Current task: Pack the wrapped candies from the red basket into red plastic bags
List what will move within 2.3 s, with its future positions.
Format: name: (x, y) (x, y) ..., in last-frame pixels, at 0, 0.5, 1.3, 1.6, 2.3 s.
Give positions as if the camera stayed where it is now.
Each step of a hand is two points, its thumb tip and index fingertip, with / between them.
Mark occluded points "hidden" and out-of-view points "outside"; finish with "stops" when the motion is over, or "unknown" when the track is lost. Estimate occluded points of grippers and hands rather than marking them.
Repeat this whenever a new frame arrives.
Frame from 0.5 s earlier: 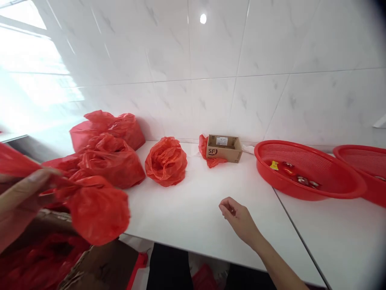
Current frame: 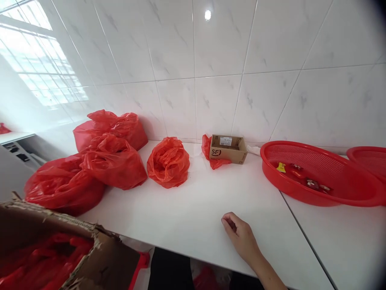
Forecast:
red plastic bag: hidden hidden (136, 126) (185, 155) (216, 190)
right hand: (223, 220)/(224, 227) (224, 219)/(224, 225) (225, 220)/(225, 225) (225, 205)/(225, 199) (260, 192)/(257, 196)

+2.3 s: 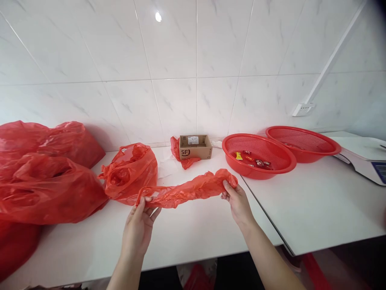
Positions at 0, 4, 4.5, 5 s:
red plastic bag: (187, 191) (217, 245) (202, 231) (204, 233)
yellow wrapped candy: (239, 156) (194, 224) (195, 214) (197, 217)
red candy with white label: hidden (201, 221) (208, 222) (209, 221)
left hand: (144, 197)/(147, 201) (175, 211)/(156, 188) (169, 223)/(148, 197) unknown
right hand: (223, 182)/(222, 186) (204, 234)/(198, 224) (233, 174)/(224, 167) (258, 191)/(253, 188)

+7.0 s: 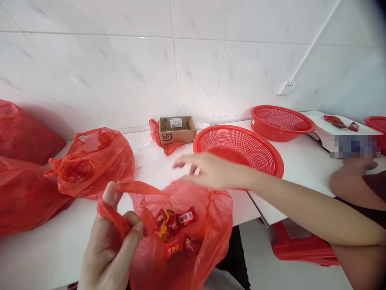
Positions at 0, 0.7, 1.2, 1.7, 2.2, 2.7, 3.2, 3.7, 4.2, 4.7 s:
red plastic bag: (181, 234) (182, 238) (163, 223) (153, 201) (141, 220) (143, 205) (152, 215) (164, 188) (168, 206) (150, 193)
small red wrapped candy: (191, 246) (189, 253) hidden hidden hidden hidden hidden hidden hidden hidden
red and silver wrapped candy: (214, 169) (193, 171) hidden hidden hidden hidden hidden hidden hidden hidden
right hand: (185, 176)/(176, 168) (189, 190)/(184, 177) (209, 212)/(232, 219) (211, 126)/(200, 124) (121, 153)/(110, 131) (144, 154)/(135, 154) (154, 161)/(168, 173) (166, 149)/(171, 156) (135, 166)/(144, 171) (162, 175)/(158, 171)

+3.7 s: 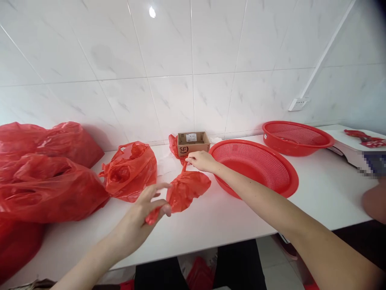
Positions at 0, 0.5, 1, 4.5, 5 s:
red plastic bag: (186, 190) (191, 202) (178, 190) hidden hidden
left hand: (165, 207)/(168, 218) (183, 180)/(178, 192) (177, 180)/(179, 180) unknown
right hand: (186, 158)/(191, 164) (169, 169)/(173, 173) (187, 177)/(183, 173) unknown

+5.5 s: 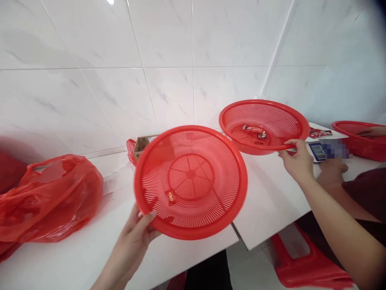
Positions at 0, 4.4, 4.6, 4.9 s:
crumpled red plastic bag: hidden outside (58, 196) hidden
red mesh basket: (191, 181) (246, 140) stops
red mesh basket: (264, 126) (192, 174) stops
handful of red wrapped candies: (255, 131) (202, 174) stops
left hand: (158, 206)/(154, 192) outside (69, 196)/(65, 199) (61, 181)/(59, 180)
right hand: (280, 149)/(286, 143) (156, 207)/(156, 204) (153, 208)/(154, 203) (152, 204)/(156, 196)

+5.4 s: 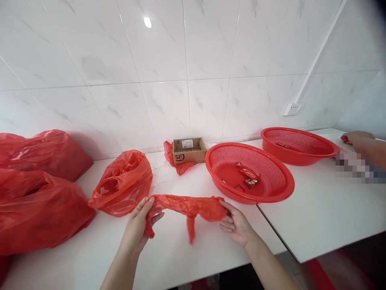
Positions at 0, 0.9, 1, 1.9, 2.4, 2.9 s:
red plastic bag: (188, 208) (182, 210) (187, 208) (184, 226) (185, 236) (191, 224)
left hand: (156, 198)/(155, 203) (174, 217)/(174, 239) (179, 222)/(179, 246) (165, 215)/(147, 203) (145, 260)/(138, 267) (165, 241)/(160, 215)
right hand: (219, 200)/(222, 211) (180, 225)/(171, 231) (181, 219)/(175, 226) (192, 252)/(175, 222) (217, 229)/(200, 205) (252, 184)/(239, 169)

